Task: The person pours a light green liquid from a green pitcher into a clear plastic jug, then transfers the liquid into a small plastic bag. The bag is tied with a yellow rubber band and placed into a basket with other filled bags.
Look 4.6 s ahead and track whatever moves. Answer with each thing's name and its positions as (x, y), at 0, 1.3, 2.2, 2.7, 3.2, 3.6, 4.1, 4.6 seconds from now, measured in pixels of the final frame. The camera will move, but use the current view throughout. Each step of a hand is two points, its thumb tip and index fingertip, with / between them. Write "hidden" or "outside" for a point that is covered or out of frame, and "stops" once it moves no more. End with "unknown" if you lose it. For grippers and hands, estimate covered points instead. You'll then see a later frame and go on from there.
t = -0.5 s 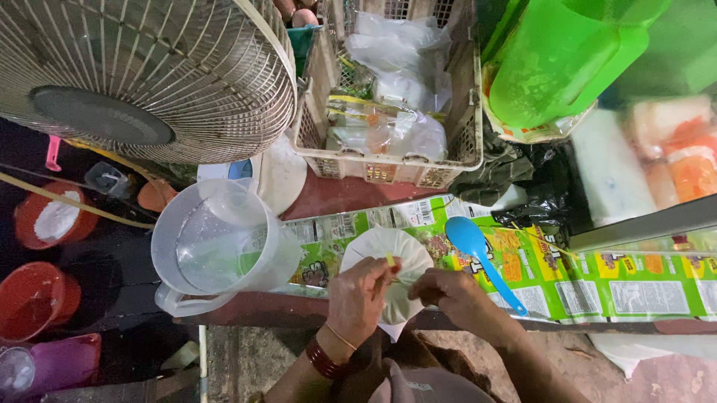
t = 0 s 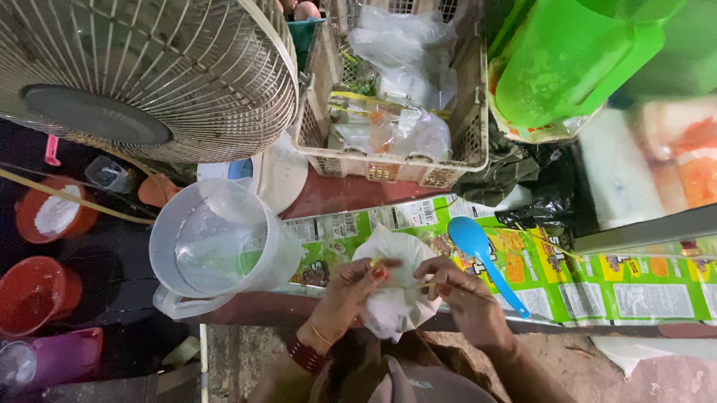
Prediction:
yellow rubber band tie: (392, 278) (370, 254) (360, 263) (363, 272) (354, 266) (367, 278) (392, 273) (399, 260)
left hand: (378, 272)/(387, 273) (378, 262)/(390, 262) (372, 267)/(372, 262) (374, 280)/(371, 252) (363, 271)/(374, 272) (378, 280)/(382, 289) (394, 280)/(399, 277) (399, 268)/(389, 268)
right hand: (441, 288)/(435, 296) (422, 261)/(424, 275) (413, 265)/(415, 279) (427, 250)/(424, 260) (414, 273)/(414, 286) (412, 281)/(416, 288) (415, 258)/(412, 266) (403, 253)/(400, 257)

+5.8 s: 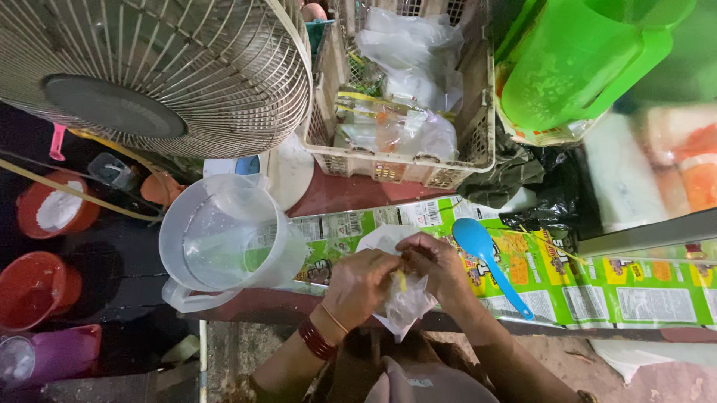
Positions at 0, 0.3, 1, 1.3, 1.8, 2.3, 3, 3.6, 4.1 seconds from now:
filled plastic bag: (397, 278) (398, 276) (396, 273) (398, 272) (396, 270) (404, 276) (381, 264) (414, 262) (412, 253)
yellow rubber band tie: (400, 279) (393, 259) (384, 258) (388, 260) (374, 265) (385, 283) (402, 243) (416, 210) (397, 196)
left hand: (391, 270)/(397, 260) (397, 282)/(400, 278) (399, 270)/(398, 280) (402, 272)/(399, 284) (391, 274)/(394, 273) (385, 289)/(380, 276) (357, 266)/(342, 243) (416, 224)/(420, 204) (383, 241)/(380, 216)
right hand: (404, 256)/(399, 247) (402, 285)/(402, 260) (413, 274)/(416, 270) (416, 285)/(409, 263) (438, 295)/(418, 278) (447, 301)/(442, 292) (401, 237)/(391, 209) (407, 282)/(418, 239) (419, 138)/(424, 143)

